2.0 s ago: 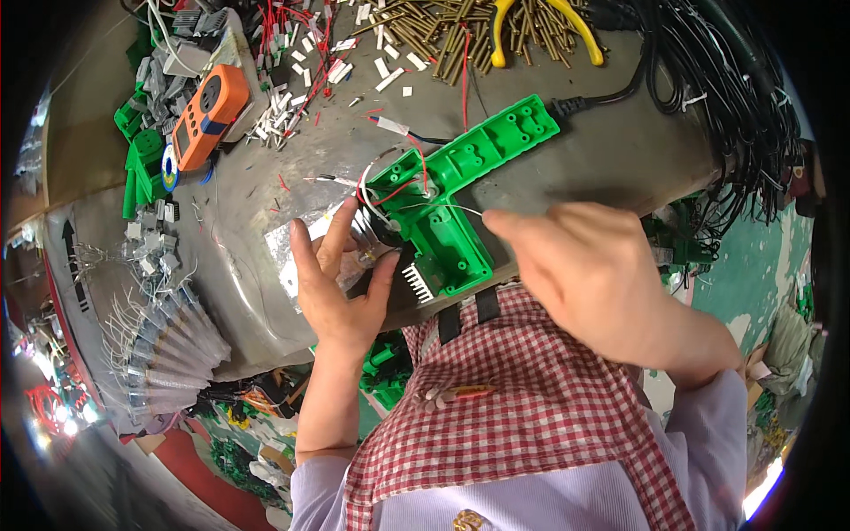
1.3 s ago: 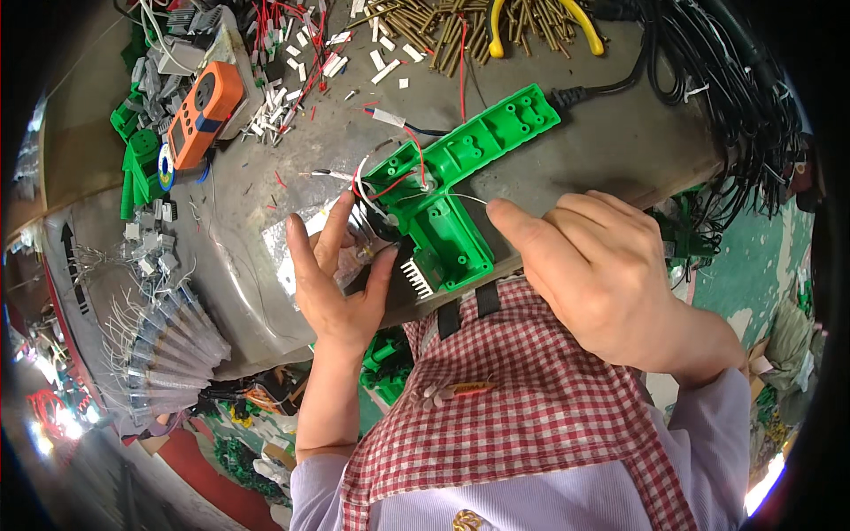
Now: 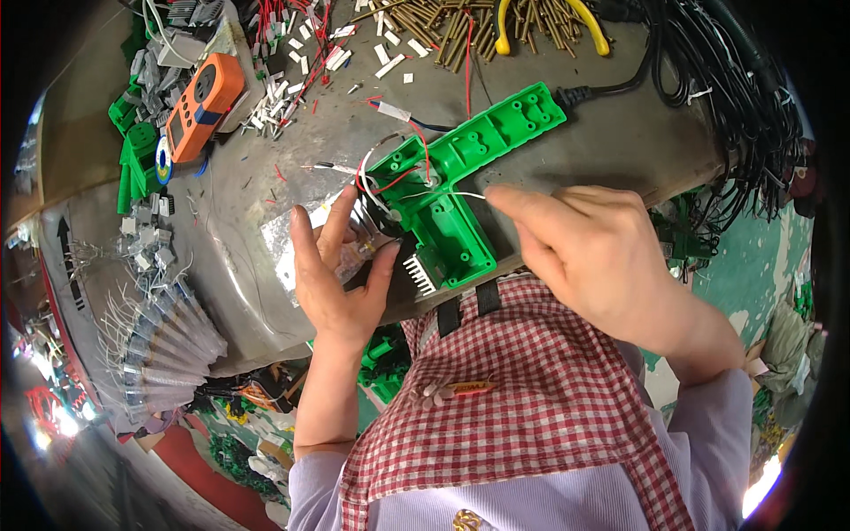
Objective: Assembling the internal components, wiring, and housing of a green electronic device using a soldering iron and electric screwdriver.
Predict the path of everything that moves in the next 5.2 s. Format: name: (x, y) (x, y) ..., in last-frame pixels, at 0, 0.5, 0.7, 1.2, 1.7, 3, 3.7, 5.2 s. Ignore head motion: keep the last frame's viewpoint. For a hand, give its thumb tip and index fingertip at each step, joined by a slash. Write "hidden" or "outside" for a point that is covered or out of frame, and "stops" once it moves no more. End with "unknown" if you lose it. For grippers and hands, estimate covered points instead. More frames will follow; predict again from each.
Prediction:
green device housing with metal plate: (437, 191) (438, 184) (434, 164) (419, 170) (421, 165) (443, 166) (428, 167) (408, 180)
metal and ceramic thermostat switch: hidden hidden hidden hidden hidden (492, 233) (453, 244) (441, 247)
thin solder wire: hidden hidden hidden (273, 308) (273, 308) (273, 308) (273, 308) (378, 213)
thin white lead wire: (464, 194) (408, 205) (401, 200) (405, 189) (408, 175) hidden hidden hidden
left hand: (388, 244)/(286, 199) (387, 242)/(292, 194) (391, 241)/(298, 191) (405, 243)/(311, 186) (400, 251)/(326, 186) (457, 286)/(447, 257) (430, 271)/(432, 248) (293, 276)/(280, 258)
right hand: (526, 227)/(499, 198) (472, 236)/(465, 222) (462, 219)/(446, 192) (462, 216)/(430, 198) (487, 249)/(437, 189) (502, 214)/(511, 203) (488, 251)/(457, 215) (321, 283)/(304, 267)

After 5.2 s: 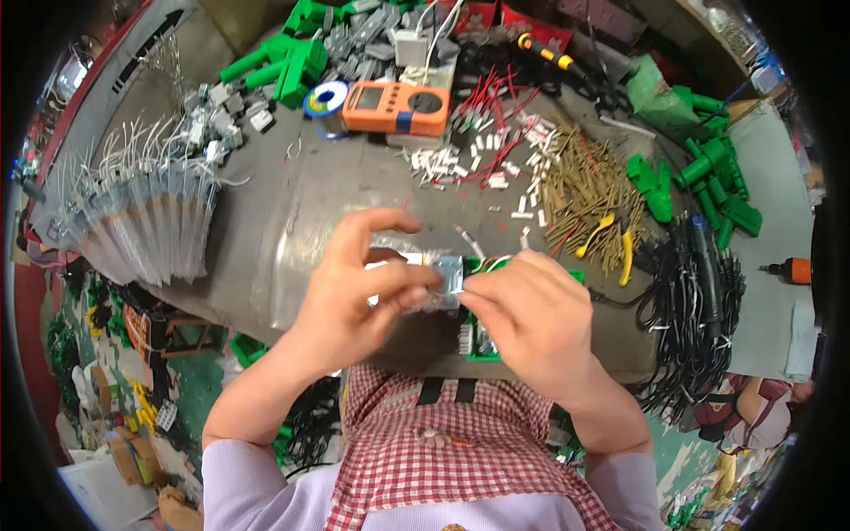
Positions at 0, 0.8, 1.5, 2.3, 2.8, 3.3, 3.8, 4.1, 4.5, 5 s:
black and yellow soldering iron: (542, 50) (542, 50) (599, 161) (582, 159) (585, 165) (566, 168) (568, 166) (573, 164) (552, 150) (529, 143)
thin solder wire: (449, 284) (468, 242) (483, 210) (482, 211) (476, 229) (472, 239) (474, 242) (437, 215) (428, 223) (436, 221)
right hand: (465, 302)/(473, 286) (543, 86)/(551, 77) (629, 140)/(618, 148) (610, 136)/(600, 147) (612, 135)/(600, 148) (586, 136)/(577, 152) (594, 137)/(585, 151) (597, 136)/(586, 150) (575, 119)/(562, 139) (549, 106)/(539, 126)

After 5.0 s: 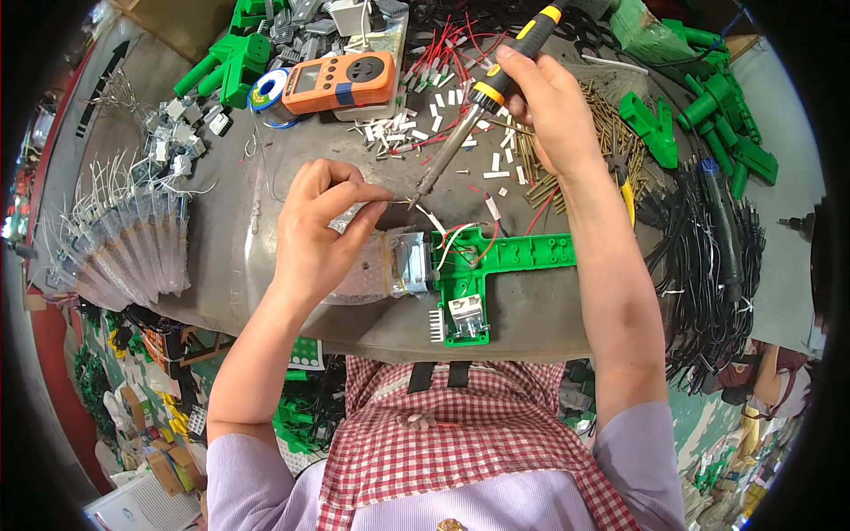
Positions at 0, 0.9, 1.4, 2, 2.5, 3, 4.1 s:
black and yellow soldering iron: (486, 97) (485, 100) (573, 192) (558, 215) stops
thin solder wire: (400, 200) (369, 202) (432, 292) (440, 294) (394, 252) (300, 203) (300, 203)
white sleeved lead wire: (436, 223) (436, 223) (436, 223) (436, 223) (436, 223) (435, 282) (446, 280)
left hand: (367, 209)/(377, 195) (367, 207)/(365, 193) (411, 296)/(408, 286) (417, 299)/(418, 290) (385, 258)/(380, 241) (426, 264)/(441, 258) (447, 279)/(448, 263)
right hand: (500, 50)/(496, 76) (499, 57)/(496, 82) (609, 155)/(594, 172) (590, 175)/(574, 176) (581, 182)/(577, 188) stops

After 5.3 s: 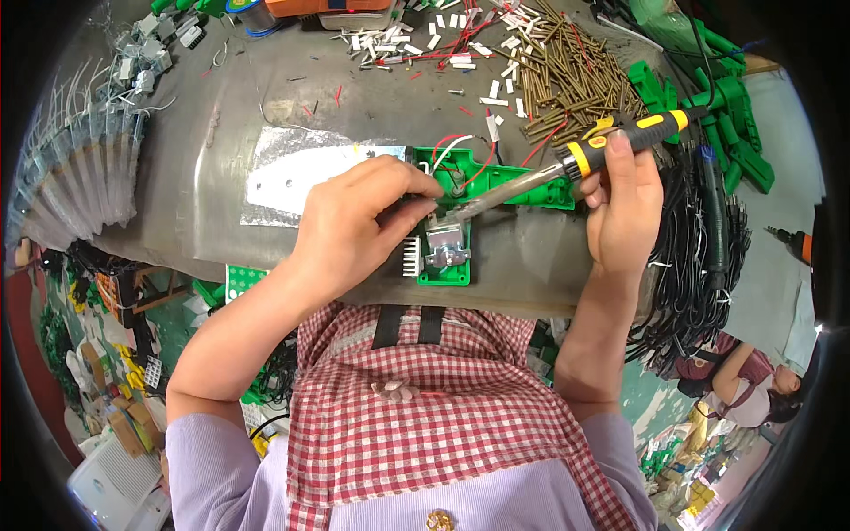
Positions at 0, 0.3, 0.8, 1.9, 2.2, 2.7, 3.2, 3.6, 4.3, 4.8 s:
thin solder wire: (264, 109) (264, 109) (264, 109) (264, 109) (264, 109) (264, 109) (393, 203) (380, 201) (415, 216) (422, 214)
left hand: (424, 207)/(428, 191) (426, 207)/(428, 191) (422, 206)/(428, 191) (419, 210)/(428, 194) (421, 209)/(429, 193) (420, 208)/(434, 192) (359, 213)/(368, 190) (350, 204)/(361, 184) (373, 220)/(400, 212) (384, 220)/(411, 210)

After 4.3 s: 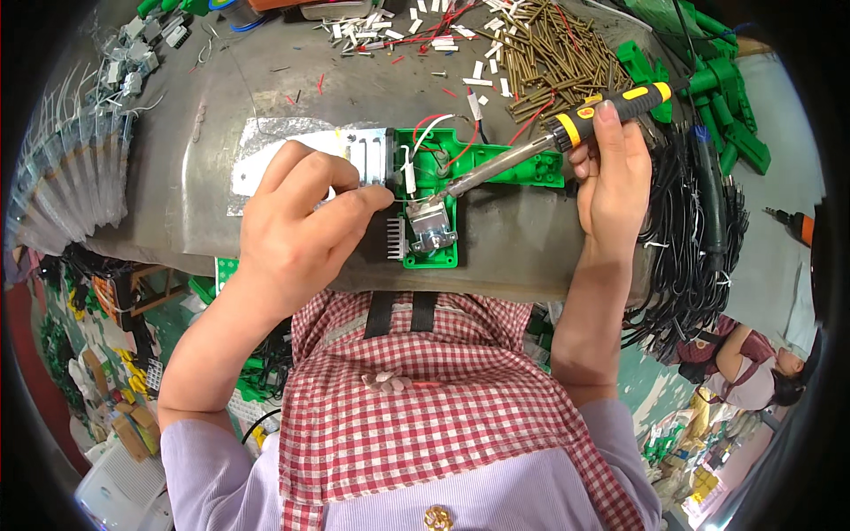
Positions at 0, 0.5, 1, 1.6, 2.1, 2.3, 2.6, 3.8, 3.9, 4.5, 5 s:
black and yellow soldering iron: (563, 131) (559, 129) (549, 138) (538, 142) (549, 132) (554, 133) (559, 136) (580, 134) (617, 105) outside hidden
thin solder wire: (402, 200) (410, 198) (232, 128) stops
white wire with insulating sleeve: (430, 127) (430, 127) (430, 127) (430, 127) (430, 127) (430, 127) (430, 127) (430, 127) (430, 127) (430, 127) (418, 85)
left hand: (358, 205)/(383, 195) (369, 205)/(395, 193) (404, 153)/(418, 129) (454, 115)/(472, 116) (387, 188)/(422, 170) (402, 184)/(416, 167) (408, 183)/(416, 170) (416, 183)/(419, 168) (416, 184)/(418, 171) (416, 195)/(418, 182) (409, 194)/(415, 177)
right hand: (606, 105)/(588, 115) (601, 99)/(581, 110) (582, 116)/(576, 121) (567, 119)/(561, 126) (579, 108)/(573, 114) (592, 108)/(580, 115) (596, 110)/(581, 115) (625, 108)/(611, 115) (660, 89)/(640, 92) outside (464, 132)/(463, 125)

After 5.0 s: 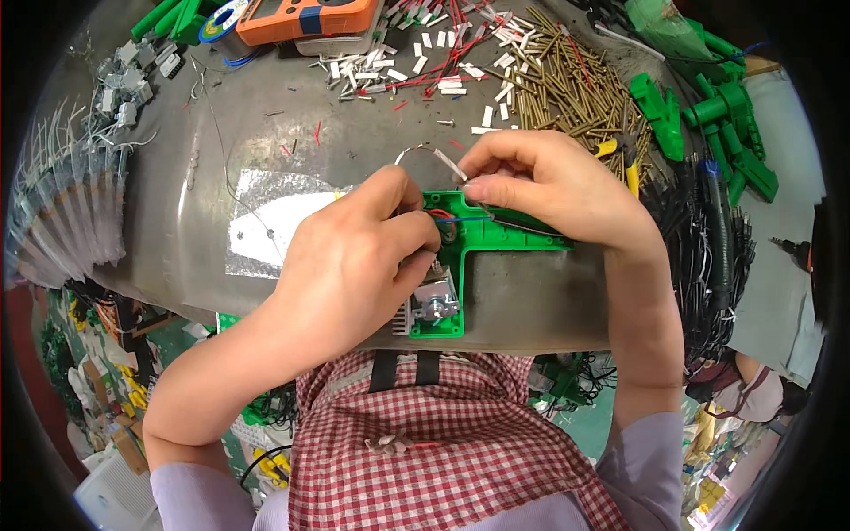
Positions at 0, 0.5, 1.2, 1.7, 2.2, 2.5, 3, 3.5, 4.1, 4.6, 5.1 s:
green device housing with metal plate: (450, 234) (451, 237) (448, 235) (450, 234) (452, 235) (449, 235) (465, 238) (466, 235) (474, 234) stops
white wire with insulating sleeve: (422, 147) (416, 152) (425, 155) (420, 163) (447, 162) (434, 176) (444, 164) stops
left hand: (413, 259)/(419, 244) (411, 263)/(418, 249) (414, 262)/(422, 247) (414, 257)/(422, 242) (414, 253)/(421, 241) (412, 256)/(418, 244) (414, 257)/(425, 247) (406, 263)/(439, 241) (413, 267)/(429, 253) (409, 258)/(422, 247) (419, 268)/(436, 260)
right hand: (472, 193)/(470, 181) (439, 172)/(439, 167) (446, 160)/(446, 165) (439, 159)/(442, 160) (455, 171)/(461, 160) (451, 163)/(447, 163) (451, 303)/(472, 256) (415, 324)/(446, 273) (412, 324)/(445, 278) (410, 326)/(449, 284) (412, 331)/(447, 281)

